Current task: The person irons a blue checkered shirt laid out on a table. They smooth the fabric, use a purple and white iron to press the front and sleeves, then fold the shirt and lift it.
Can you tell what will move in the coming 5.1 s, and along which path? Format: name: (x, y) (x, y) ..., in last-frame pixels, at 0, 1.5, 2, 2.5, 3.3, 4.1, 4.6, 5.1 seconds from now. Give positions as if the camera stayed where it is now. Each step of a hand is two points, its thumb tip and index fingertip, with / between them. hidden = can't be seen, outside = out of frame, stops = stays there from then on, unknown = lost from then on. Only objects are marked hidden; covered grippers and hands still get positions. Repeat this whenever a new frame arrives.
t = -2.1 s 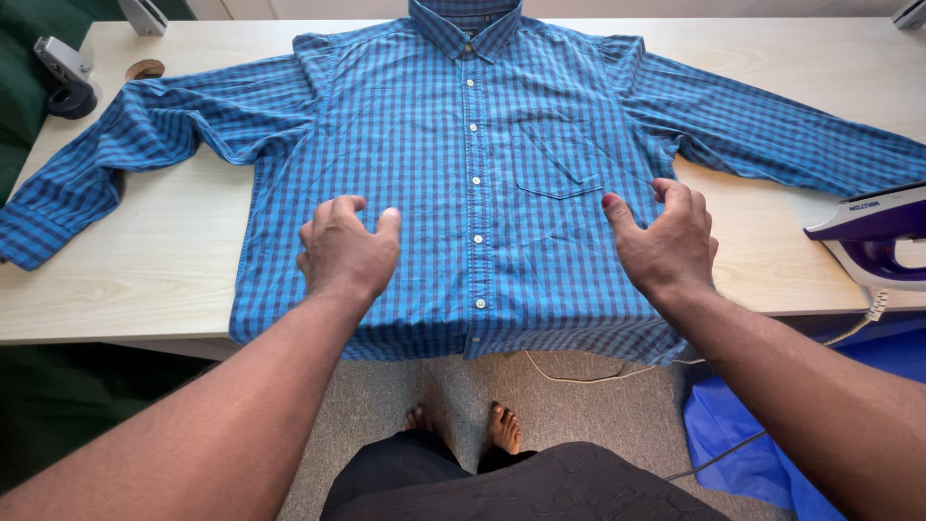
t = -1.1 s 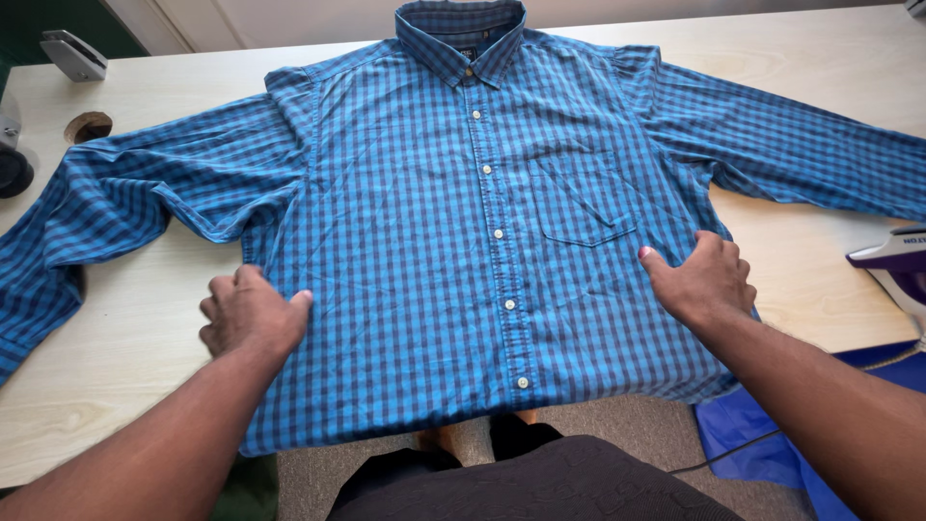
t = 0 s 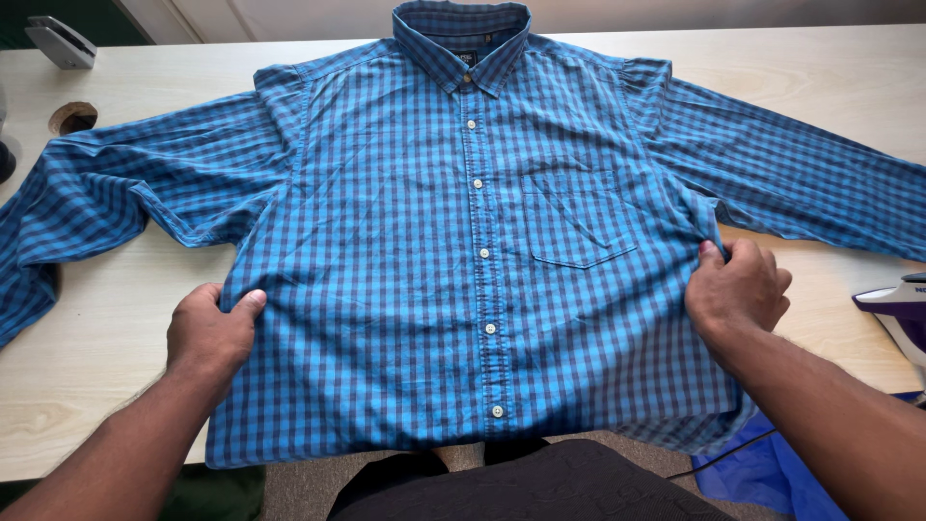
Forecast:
blue checkered shirt: (475, 243) (466, 216) (468, 190) (468, 152) (472, 187) stops
left hand: (255, 298)/(243, 305) (196, 168)/(182, 162) (203, 93)/(190, 87) (227, 46)/(217, 40) (271, 74)/(242, 52) (381, 122)/(363, 93) (322, 129)/(298, 102) (428, 177)/(403, 148)
right hand: (703, 246)/(719, 259) (736, 123)/(745, 160) (733, 45)/(737, 68) (693, 4)/(698, 23) (596, 48)/(654, 13) (523, 100)/(549, 70) (586, 83)/(628, 68) (484, 160)/(499, 128)

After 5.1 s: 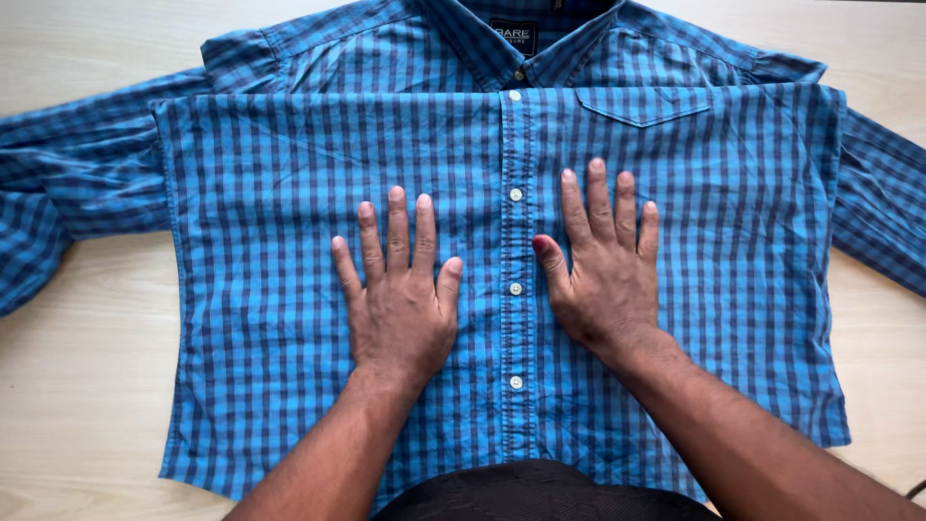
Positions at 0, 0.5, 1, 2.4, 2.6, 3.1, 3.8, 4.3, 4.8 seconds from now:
left hand: (455, 257)/(420, 198) (369, 322)/(319, 262) (307, 410)/(246, 357) (436, 510)/(383, 452) outside/(406, 485) outside outside outside outside
right hand: (542, 242)/(571, 175) (634, 284)/(683, 227) (677, 378)/(735, 323) (675, 500)/(744, 432) outside/(765, 472) outside outside outside outside

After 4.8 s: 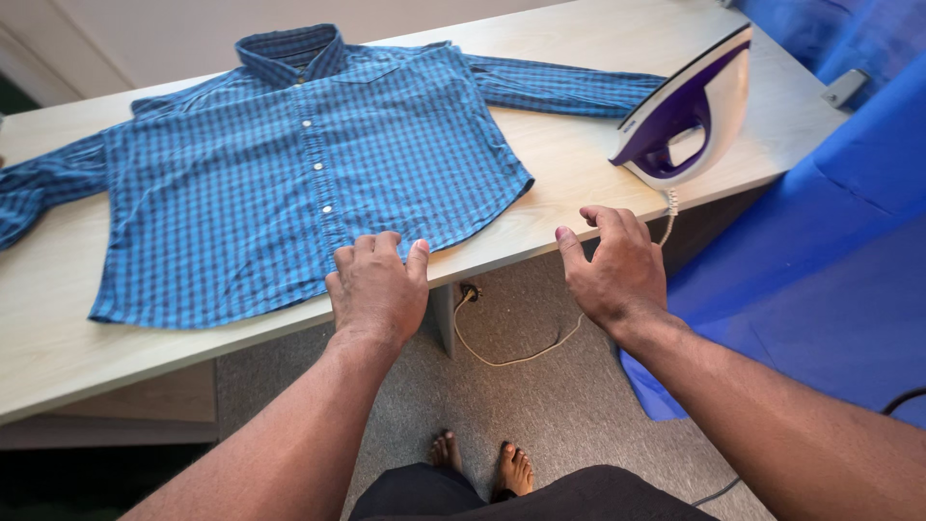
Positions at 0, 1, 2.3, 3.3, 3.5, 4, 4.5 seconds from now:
purple and white iron: (686, 116) (686, 116) (691, 128) (665, 99) (648, 87) (619, 53) (611, 41)
left hand: (421, 248)/(394, 247) (538, 201)/(509, 199) (611, 121)/(575, 120) (624, 99)/(597, 83) (635, 88)/(623, 47) (632, 91)/(646, 23) (628, 81)/(645, 18)
right hand: (561, 235)/(587, 213) (685, 207)/(718, 198) (713, 141)/(749, 133) (706, 97)/(711, 83) (693, 74)/(693, 64) outside/(665, 35) outside/(659, 18)

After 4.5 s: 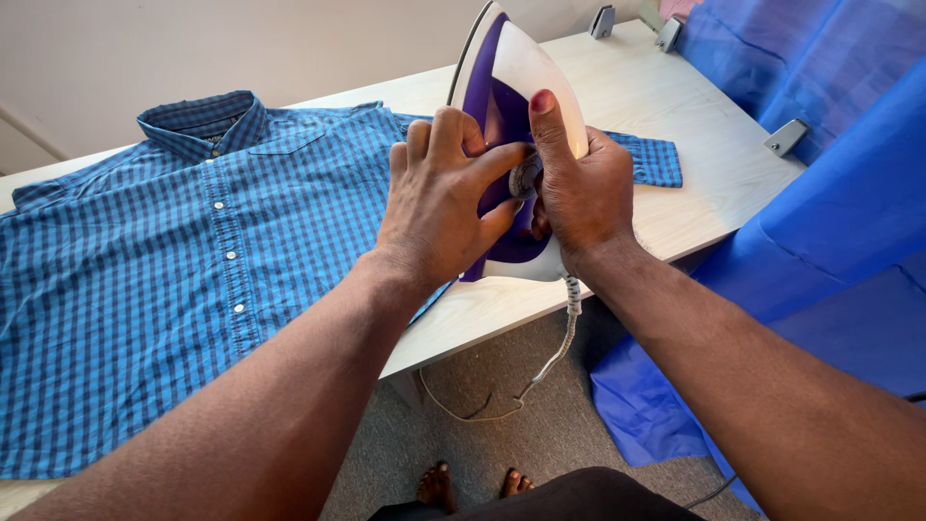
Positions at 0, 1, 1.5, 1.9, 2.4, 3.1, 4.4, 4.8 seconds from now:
purple and white iron: (514, 142) (503, 142) (517, 195) (478, 251) (364, 295) (187, 344) outside outside
left hand: (514, 214)/(520, 154) (519, 214)/(509, 155) (447, 235)/(426, 197) (357, 319)/(327, 293) (242, 360)/(204, 337) (89, 380)/(56, 356) outside outside
right hand: (544, 104)/(536, 152) (531, 96)/(526, 152) (528, 162)/(535, 205) (478, 221)/(495, 258) (353, 266)/(391, 295) (151, 316)/(233, 336) outside/(26, 241) outside

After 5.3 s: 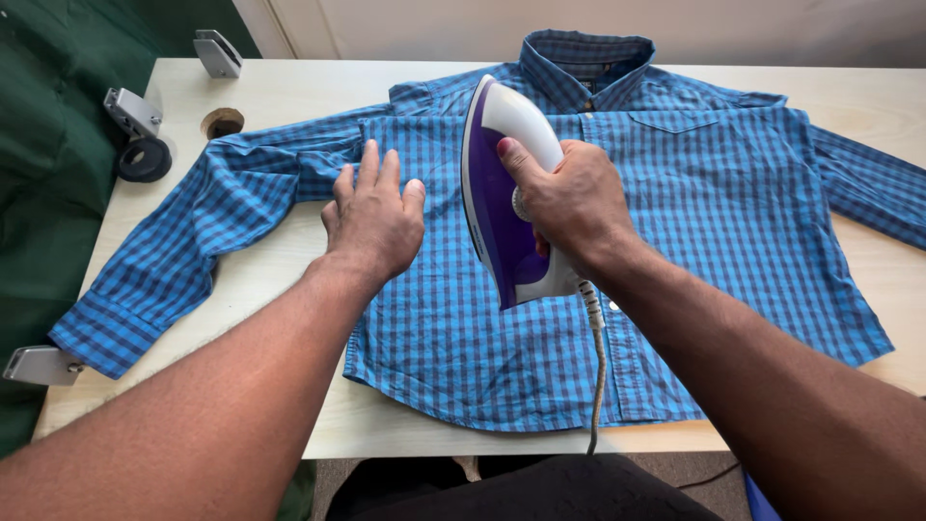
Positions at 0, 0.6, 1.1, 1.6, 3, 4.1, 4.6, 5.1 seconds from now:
purple and white iron: (514, 192) (467, 175) (460, 176) (453, 174) (456, 177) (443, 180) (428, 173) (422, 169)
left hand: (413, 186)/(385, 153) (403, 160)/(384, 130) (403, 174)/(388, 132) (398, 175)/(386, 132) unknown
right hand: (507, 147)/(522, 178) (450, 130)/(476, 161) (445, 142)/(475, 153) (444, 140)/(472, 104) (448, 137)/(460, 96) (431, 145)/(435, 101) (417, 137)/(419, 93) (407, 135)/(409, 90)

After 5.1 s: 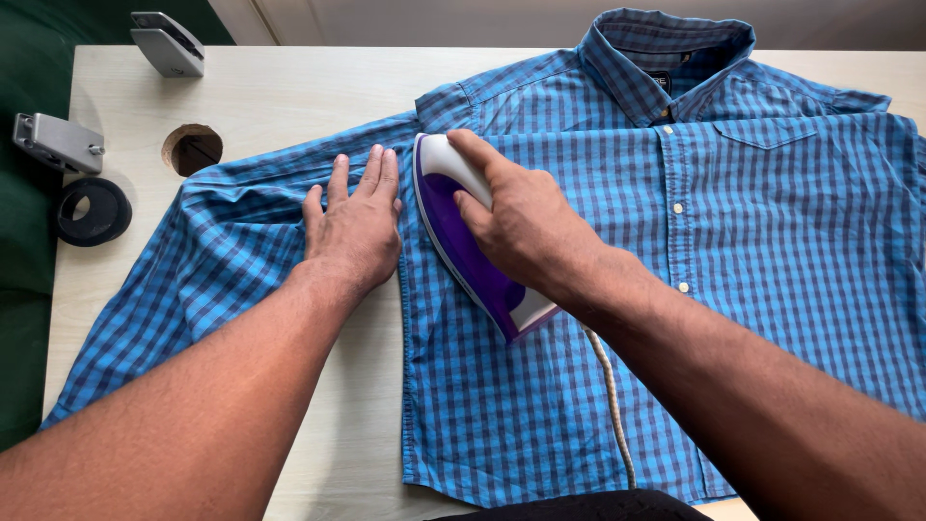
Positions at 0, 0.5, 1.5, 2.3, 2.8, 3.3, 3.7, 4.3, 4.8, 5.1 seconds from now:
purple and white iron: (477, 234) (473, 239) (467, 239) (484, 246) (498, 231) (519, 250) (527, 228) (544, 224) (556, 242) (562, 219)
right hand: (461, 195)/(457, 130) (457, 200)/(452, 135) (446, 200)/(443, 133) (474, 208)/(467, 143) (488, 193)/(487, 129) (515, 213)/(517, 150) (520, 186)/(524, 124) (543, 184)/(550, 121) (558, 203)/(567, 140) (558, 177)/(569, 113)

